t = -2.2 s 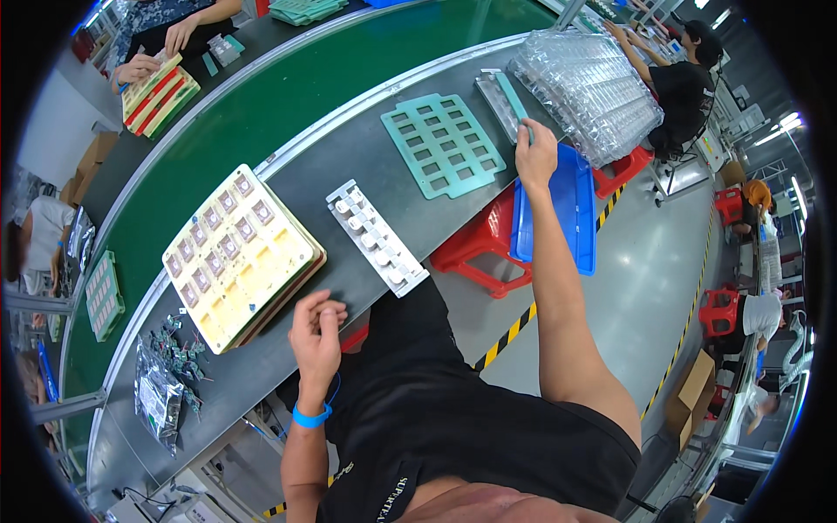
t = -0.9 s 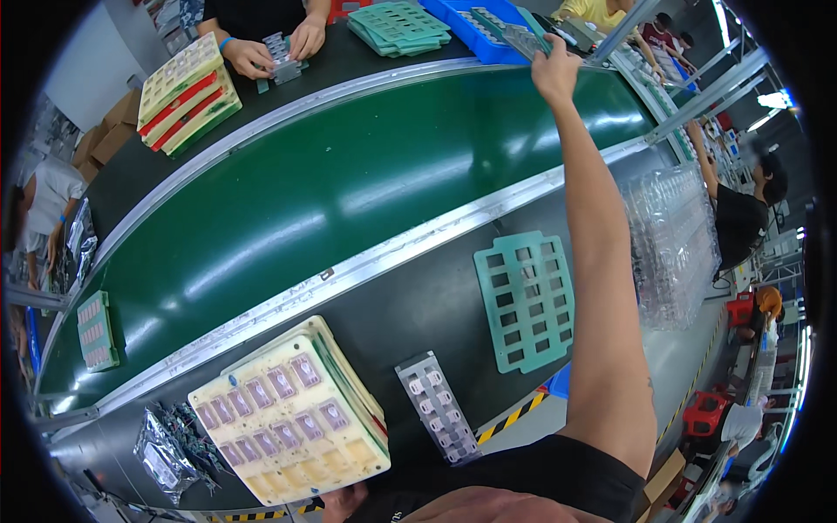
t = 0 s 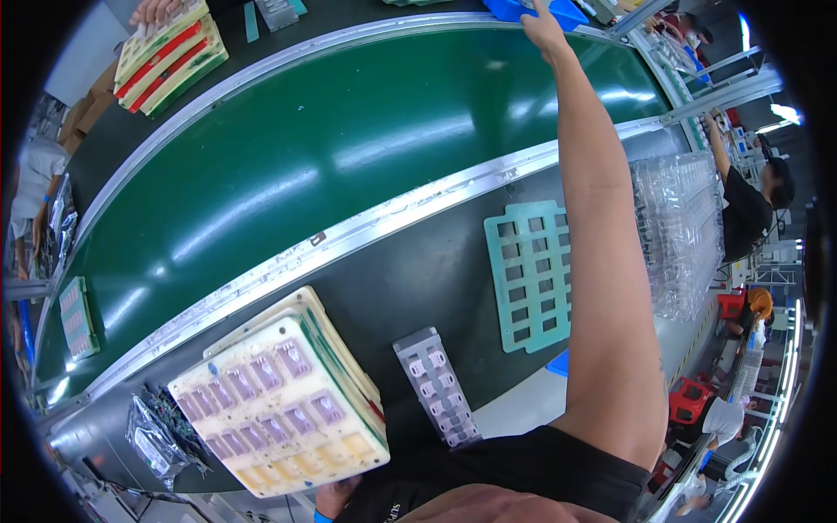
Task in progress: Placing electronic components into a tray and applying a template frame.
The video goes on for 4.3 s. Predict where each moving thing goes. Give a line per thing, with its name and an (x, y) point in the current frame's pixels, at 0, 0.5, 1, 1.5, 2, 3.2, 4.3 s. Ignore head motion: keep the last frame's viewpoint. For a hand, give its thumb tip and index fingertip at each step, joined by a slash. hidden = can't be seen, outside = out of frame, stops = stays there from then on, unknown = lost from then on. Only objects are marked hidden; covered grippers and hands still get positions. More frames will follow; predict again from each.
small pinkish-white component: hidden hidden hidden hidden (454, 403) (250, 437) (246, 463)
small pinkish-white component: hidden hidden hidden hidden (482, 400) (262, 461) (264, 464)
left hand: (350, 465)/(350, 449) (348, 442)/(351, 437) (390, 442)/(394, 430) (465, 428)/(462, 413) (456, 422)/(451, 413) (243, 446)/(239, 440) (397, 479)/(394, 472)
right hand: (526, 16)/outside (573, 59)/(587, 39) (482, 340)/(472, 319) (481, 406)/(475, 388) (490, 396)/(489, 381) (266, 439)/(263, 433) (450, 411)/(437, 392)

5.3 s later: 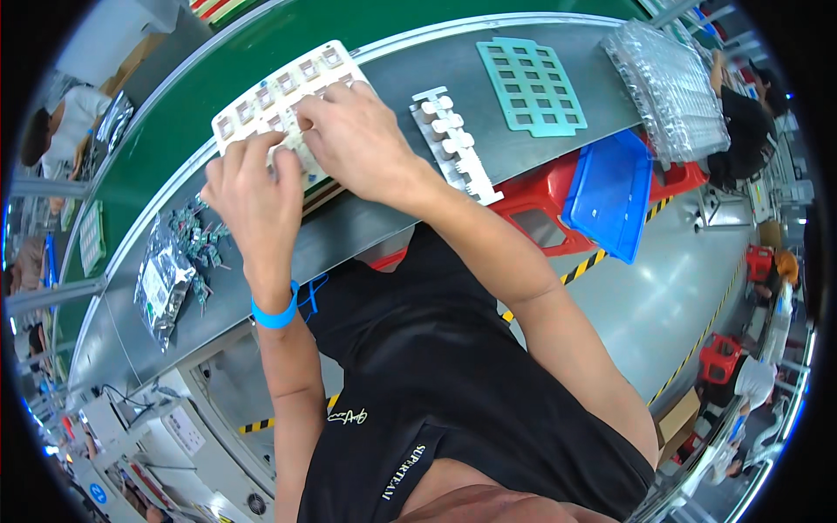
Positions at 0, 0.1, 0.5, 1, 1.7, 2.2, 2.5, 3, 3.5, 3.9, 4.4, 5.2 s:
green template frame: (531, 86) (531, 86) (531, 86) (531, 86) (531, 86) (531, 86) (531, 86) (531, 86) (537, 86) (533, 108) (557, 102) (300, 103)
small pinkish-white component: (277, 153) (287, 167) stops
small pinkish-white component: (305, 131) (313, 150) stops
small pinkish-white component: hidden hidden (454, 148) (420, 162) (349, 129) (340, 134) stops
small pinkish-white component: hidden hidden (468, 141) (448, 95) (371, 120) stops
left hand: (280, 152)/(278, 139) (290, 156)/(292, 139) (466, 157)/(450, 148) (416, 169)/(410, 149) (344, 115)/(344, 113) (532, 375)/(553, 372) (469, 460)/(479, 460) (405, 436)/(391, 449) (456, 438)/(490, 464) (291, 297)/(318, 304) (214, 234)/(220, 219) (218, 143)/(235, 152)
right hand: (312, 129)/(315, 126) (326, 130)/(329, 123) (474, 145)/(475, 139) (463, 89)/(452, 72) (382, 107)/(379, 99) (424, 114)/(414, 97) (398, 106)/(390, 91) (476, 83)/(475, 72) (516, 124)/(532, 119) (537, 163)/(549, 163) (589, 138)/(576, 133) (416, 81)/(400, 85)

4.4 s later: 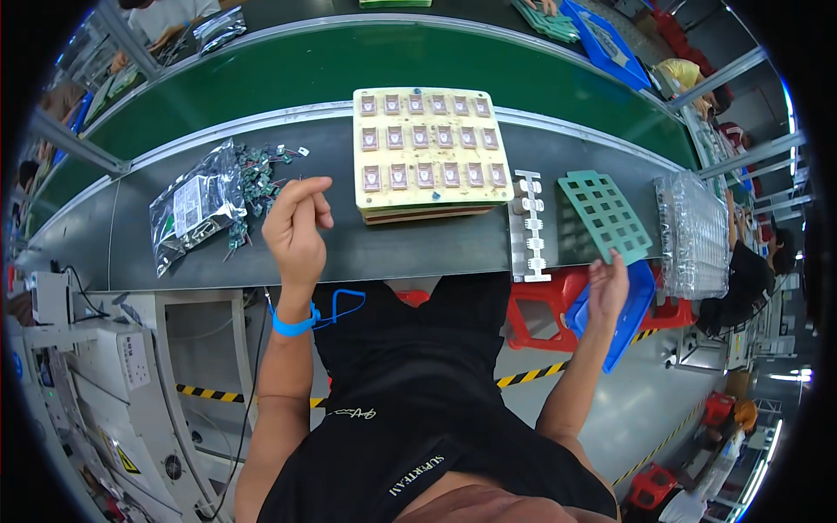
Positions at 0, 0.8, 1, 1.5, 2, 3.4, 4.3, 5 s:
metal carrier strip with white components: (528, 226) (528, 226) (528, 226) (528, 226) (528, 226) (526, 222) (526, 218) (533, 195)
green template frame: (605, 217) (439, 125) (429, 136) (429, 144) stops
left hand: (309, 190)/(327, 181) (358, 114)/(365, 131) (356, 129)/(340, 153) (362, 135)/(347, 156) (348, 135)/(342, 156) (335, 132)/(349, 144) (349, 143)/(353, 151) (347, 141)/(358, 144)
right hand: (620, 254)/(611, 247) (544, 163)/(526, 159) (526, 177)/(519, 166) (520, 176)/(514, 163) (514, 175)/(519, 159) (515, 262)/(547, 241) (524, 255)/(540, 242) (532, 230)/(546, 216)

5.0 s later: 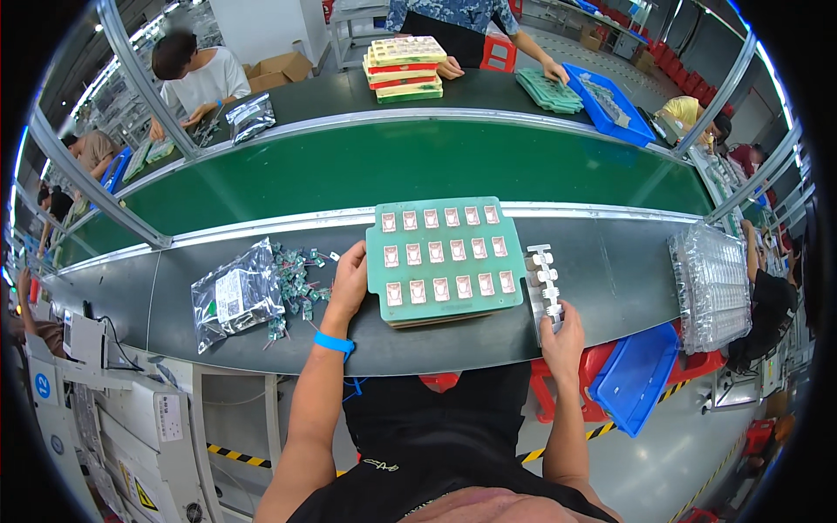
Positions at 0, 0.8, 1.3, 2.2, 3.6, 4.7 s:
metal carrier strip with white components: (544, 290) (540, 199) (495, 104) (489, 90) stops
green template frame: (445, 259) (445, 259) (445, 259) (442, 257) (392, 156) (352, 161)
cream tray filled with components: (445, 263) (445, 263) (445, 263) (444, 261) (393, 163) (352, 167)
stack of empty cream trays: (442, 320) (442, 320) (442, 320) (442, 320) (442, 320) (441, 264)
small pinkish-white component: (394, 294) (394, 294) (394, 294) (394, 294) (355, 171) (342, 178)
small pinkish-white component: (417, 292) (417, 292) (417, 292) (417, 292) (371, 169) (354, 176)
small pinkish-white component: (441, 289) (441, 289) (441, 289) (440, 290) (387, 167) (368, 173)
small pinkish-white component: (464, 286) (464, 286) (464, 286) (464, 288) (402, 166) (382, 172)
small pinkish-white component: (487, 284) (487, 284) (487, 284) (485, 285) (417, 164) (396, 170)
small pinkish-white component: (507, 281) (507, 281) (507, 281) (506, 282) (431, 162) (410, 168)
left hand: (375, 248)/(384, 249) (378, 259)/(374, 271) (372, 270)/(369, 281) (375, 259)/(384, 257) (344, 157)/(349, 164) (365, 234)/(375, 214)
right hand: (548, 318)/(561, 303) (556, 227)/(561, 221) (501, 111)/(512, 112) (532, 257)/(512, 258) (436, 152)/(434, 156) (502, 238)/(486, 221)

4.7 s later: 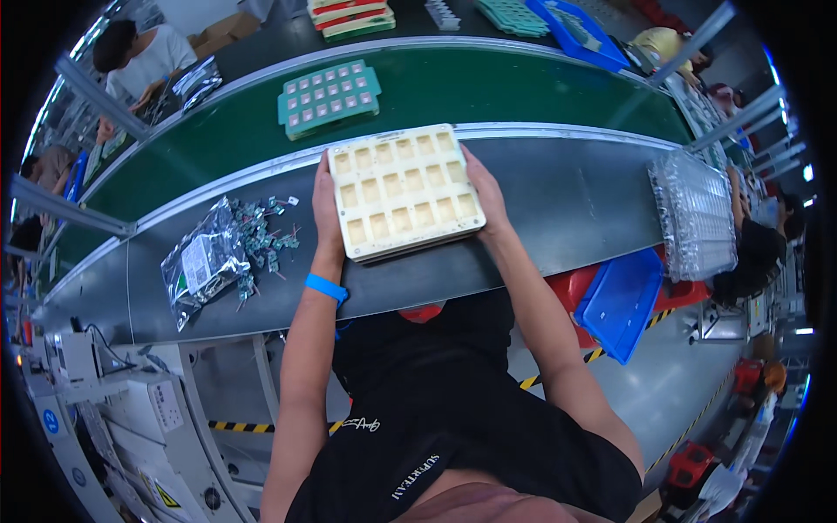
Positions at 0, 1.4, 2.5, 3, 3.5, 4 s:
stack of empty cream trays: (405, 191) (372, 281) (404, 198) (396, 197) (397, 196) (411, 191)
stack of green template frames: (511, 16) (516, 23) (596, 125) (606, 155) (568, 206) (568, 206)
left hand: (324, 171)/(333, 151) (307, 219)/(299, 216) (319, 181)/(336, 171) (324, 179)/(331, 170) (332, 179)/(333, 170) (328, 172)/(336, 156)
right hand: (469, 160)/(451, 145) (532, 28)/(528, 18) (627, 136)/(641, 134) (632, 182)/(641, 166) (570, 263)/(584, 243) (537, 215)/(543, 186)

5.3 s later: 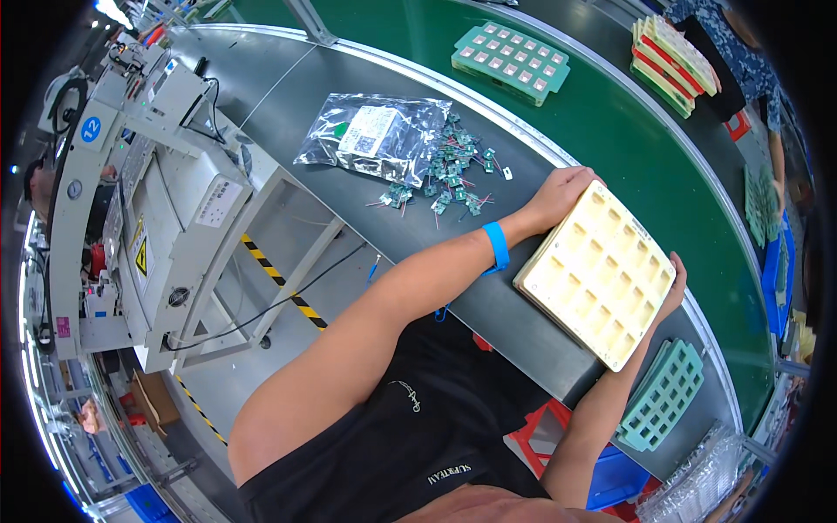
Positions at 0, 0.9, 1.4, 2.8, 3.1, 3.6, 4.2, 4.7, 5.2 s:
stack of empty cream trays: (600, 275) (601, 279) (602, 277) (574, 262) (576, 263) (582, 268) (588, 267) (598, 273) (592, 267)
right hand: (667, 263)/(670, 254) (668, 270)/(676, 259) (670, 270)/(675, 258) (655, 262)/(658, 250) (657, 260)/(660, 250) (659, 261)/(661, 252) (659, 261)/(661, 252) (660, 269)/(671, 260) (666, 391)/(671, 383)

